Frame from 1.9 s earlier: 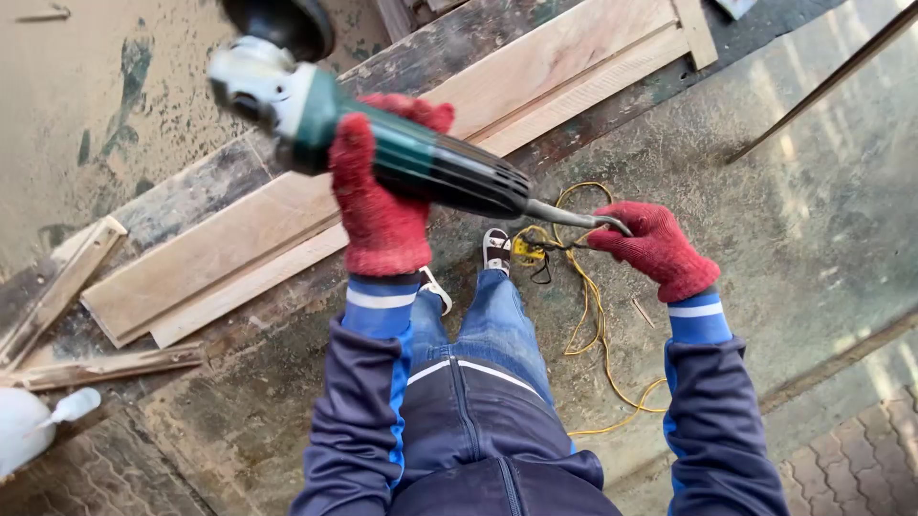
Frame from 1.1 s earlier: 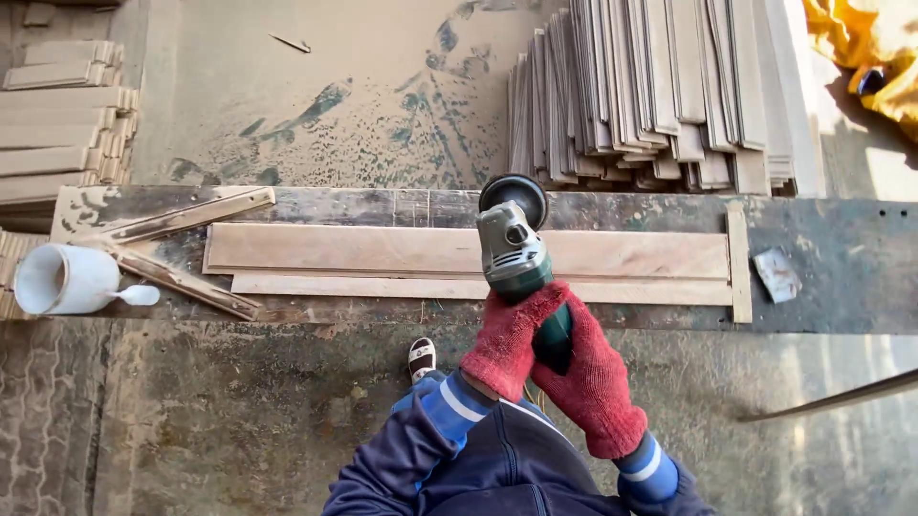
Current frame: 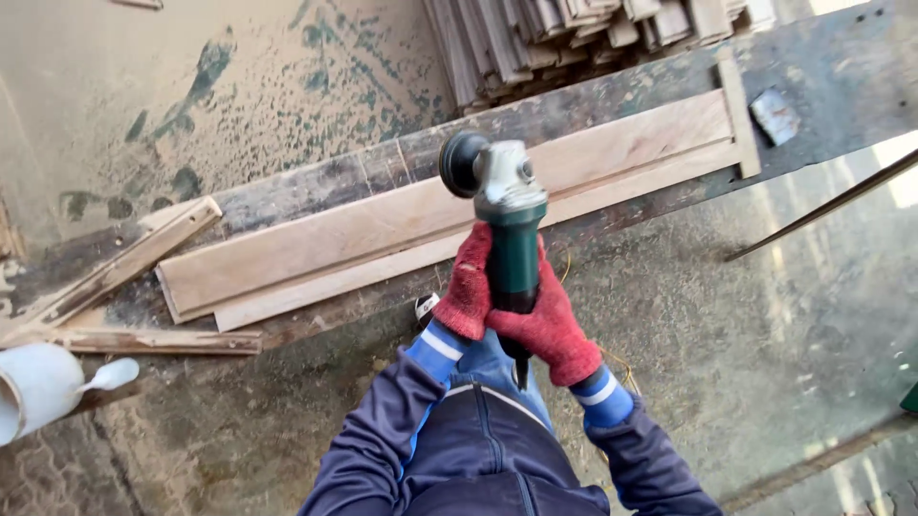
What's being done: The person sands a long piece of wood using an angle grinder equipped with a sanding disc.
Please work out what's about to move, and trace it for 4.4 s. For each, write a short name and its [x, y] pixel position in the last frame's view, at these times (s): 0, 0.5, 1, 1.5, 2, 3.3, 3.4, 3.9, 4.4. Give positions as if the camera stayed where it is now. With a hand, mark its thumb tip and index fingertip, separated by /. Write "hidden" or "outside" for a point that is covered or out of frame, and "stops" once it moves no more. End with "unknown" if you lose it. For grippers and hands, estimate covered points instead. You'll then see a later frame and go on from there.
green angle grinder with sanding disc: [512, 222] [471, 273] [366, 296] [285, 317] [344, 281] [216, 300] [209, 301] [333, 265] [315, 270]
left hand: [497, 225]/[529, 217] [511, 305]/[493, 277] [405, 322]/[391, 296] [310, 338]/[310, 318] [370, 308]/[364, 283] [230, 318]/[236, 301] [224, 320]/[229, 304] [354, 293]/[356, 272] [341, 297]/[344, 279]
right hand: [484, 315]/[525, 239] [481, 368]/[492, 307] [380, 392]/[392, 356] [306, 392]/[321, 353] [352, 359]/[371, 326] [242, 373]/[264, 332] [243, 371]/[264, 334] [336, 348]/[354, 321] [321, 347]/[341, 322]

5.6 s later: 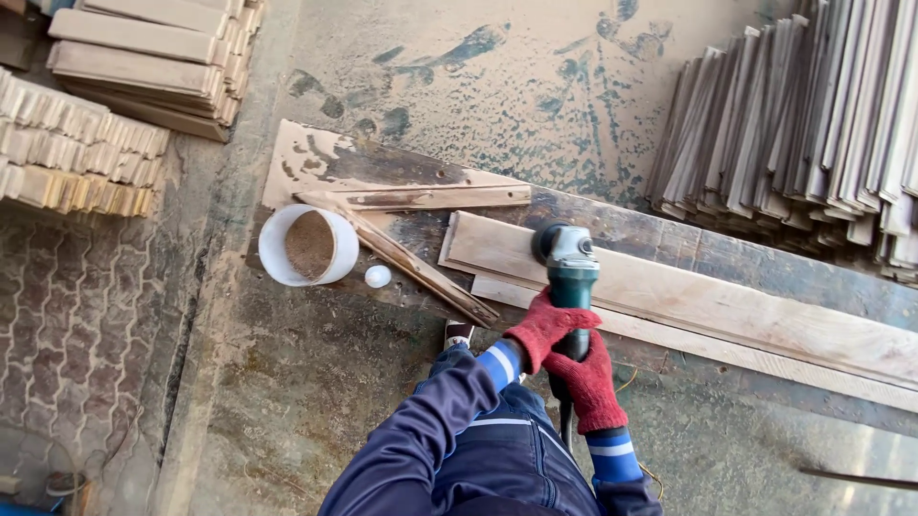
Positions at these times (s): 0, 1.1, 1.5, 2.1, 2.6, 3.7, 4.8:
green angle grinder with sanding disc: [571, 282] [684, 326] [635, 319] [484, 287] [569, 298] [527, 259] [548, 276]
left hand: [597, 321]/[584, 300] [699, 371]/[678, 345] [654, 358]/[637, 331] [509, 322]/[502, 300] [590, 335]/[578, 308] [553, 291]/[542, 273] [573, 308]/[560, 289]
right hand: [551, 354]/[569, 337] [637, 387]/[653, 377] [598, 382]/[614, 367] [472, 361]/[492, 329] [541, 374]/[561, 351] [513, 338]/[531, 313] [528, 353]/[545, 328]

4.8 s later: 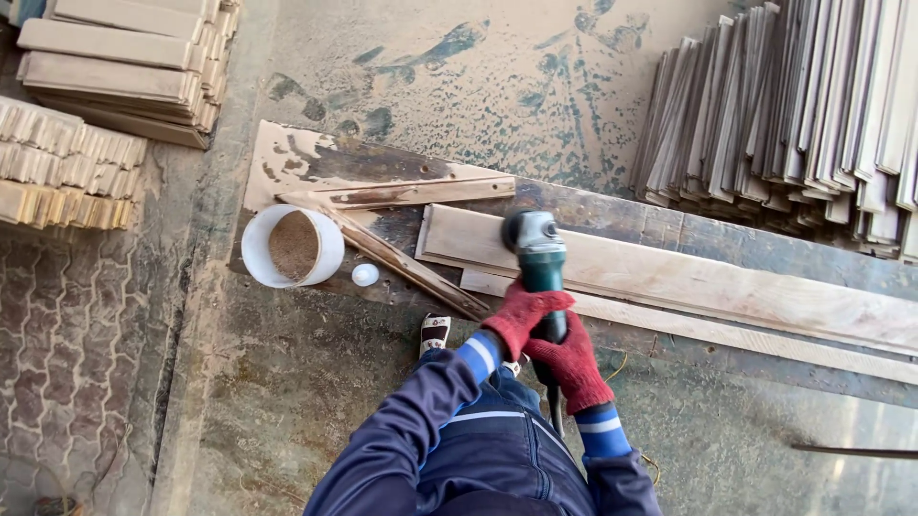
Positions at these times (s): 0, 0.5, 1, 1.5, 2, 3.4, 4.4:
green angle grinder with sanding disc: [542, 268] [591, 295] [476, 279] [588, 295] [646, 306] [675, 292] [495, 268]
left hand: [568, 299]/[555, 280] [613, 334]/[600, 310] [504, 308]/[495, 295] [611, 329]/[599, 308] [666, 345]/[648, 325] [698, 327]/[675, 307] [523, 299]/[512, 280]
right hand: [525, 346]/[540, 321] [562, 364]/[579, 348] [475, 355]/[489, 323] [559, 367]/[576, 341] [606, 368]/[623, 354] [641, 357]/[654, 341] [481, 343]/[503, 311]

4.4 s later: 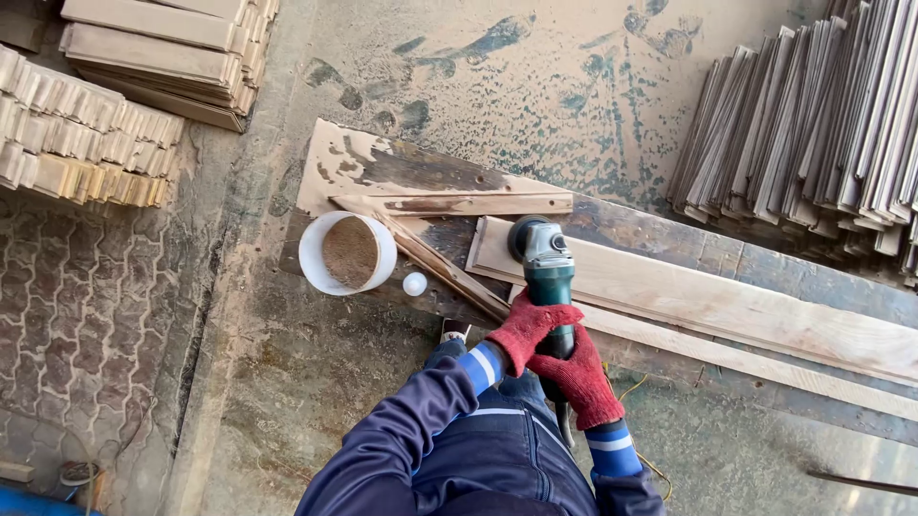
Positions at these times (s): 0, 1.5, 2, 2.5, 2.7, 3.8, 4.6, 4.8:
green angle grinder with sanding disc: [549, 281] [569, 302] [653, 322] [645, 326] [663, 329] [662, 297] [523, 275] [542, 281]
left hand: [578, 316]/[564, 294] [598, 336]/[585, 316] [672, 361]/[658, 338] [665, 364]/[649, 338] [680, 366]/[663, 342] [684, 335]/[667, 313] [555, 304]/[542, 291] [574, 311]/[558, 291]
right hand: [532, 357]/[554, 325] [563, 377]/[585, 335] [610, 386]/[625, 370] [604, 391]/[618, 372] [616, 388]/[633, 371] [623, 366]/[637, 349] [524, 357]/[537, 324] [538, 364]/[548, 329]

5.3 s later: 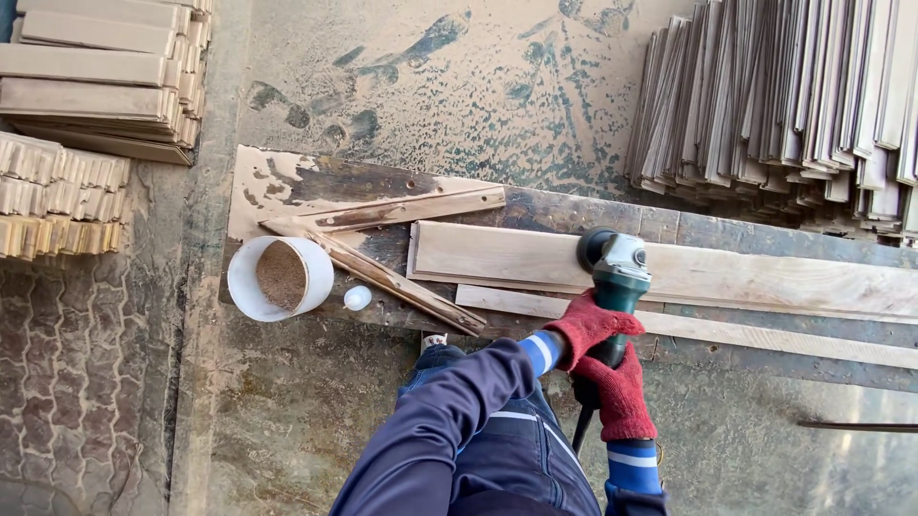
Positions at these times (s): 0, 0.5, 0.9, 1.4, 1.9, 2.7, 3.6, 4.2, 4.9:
green angle grinder with sanding disc: [617, 292] [535, 294] [461, 296] [608, 283] [629, 298] [534, 290] [713, 281] [681, 284] [543, 288]
left hand: [638, 328]/[620, 307] [561, 328]/[551, 304] [491, 320]/[485, 308] [632, 317]/[618, 294] [651, 332]/[636, 308] [559, 323]/[549, 300] [734, 319]/[703, 299] [704, 318]/[677, 297] [566, 322]/[559, 300]
right hand: [578, 361]/[593, 344] [516, 371]/[534, 343] [470, 377]/[484, 332] [577, 355]/[591, 335] [594, 367]/[608, 345] [512, 366]/[530, 335] [677, 346]/[686, 330] [646, 348]/[658, 331] [519, 363]/[539, 334]

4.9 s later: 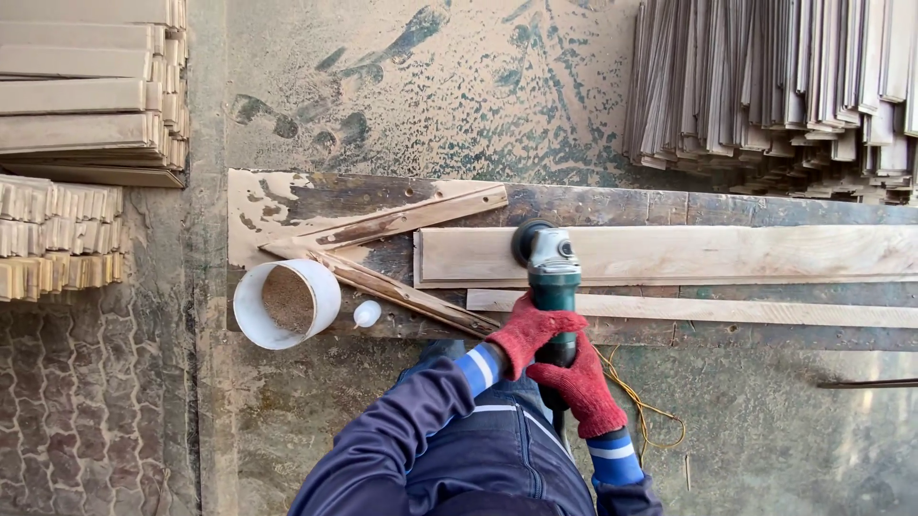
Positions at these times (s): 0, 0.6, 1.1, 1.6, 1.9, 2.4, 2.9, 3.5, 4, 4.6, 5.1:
green angle grinder with sanding disc: [554, 290] [513, 282] [658, 282] [543, 275] [466, 280] [538, 282] [545, 277] [528, 274] [693, 295] [648, 296] [520, 295]
left hand: [580, 323]/[571, 300] [547, 305]/[533, 290] [687, 318]/[667, 297] [574, 301]/[560, 282] [499, 299]/[489, 286] [571, 310]/[556, 289] [577, 305]/[563, 285] [561, 301]/[551, 289] [715, 332]/[690, 311] [675, 333]/[657, 307] [549, 324]/[536, 303]
right hand: [535, 368]/[553, 336] [522, 367]/[529, 328] [629, 359]/[641, 335] [537, 354]/[548, 322] [481, 357]/[490, 314] [531, 368]/[545, 337] [541, 358]/[552, 334] [535, 361]/[542, 325] [653, 363]/[665, 344] [618, 369]/[629, 345] [516, 374]/[529, 335]

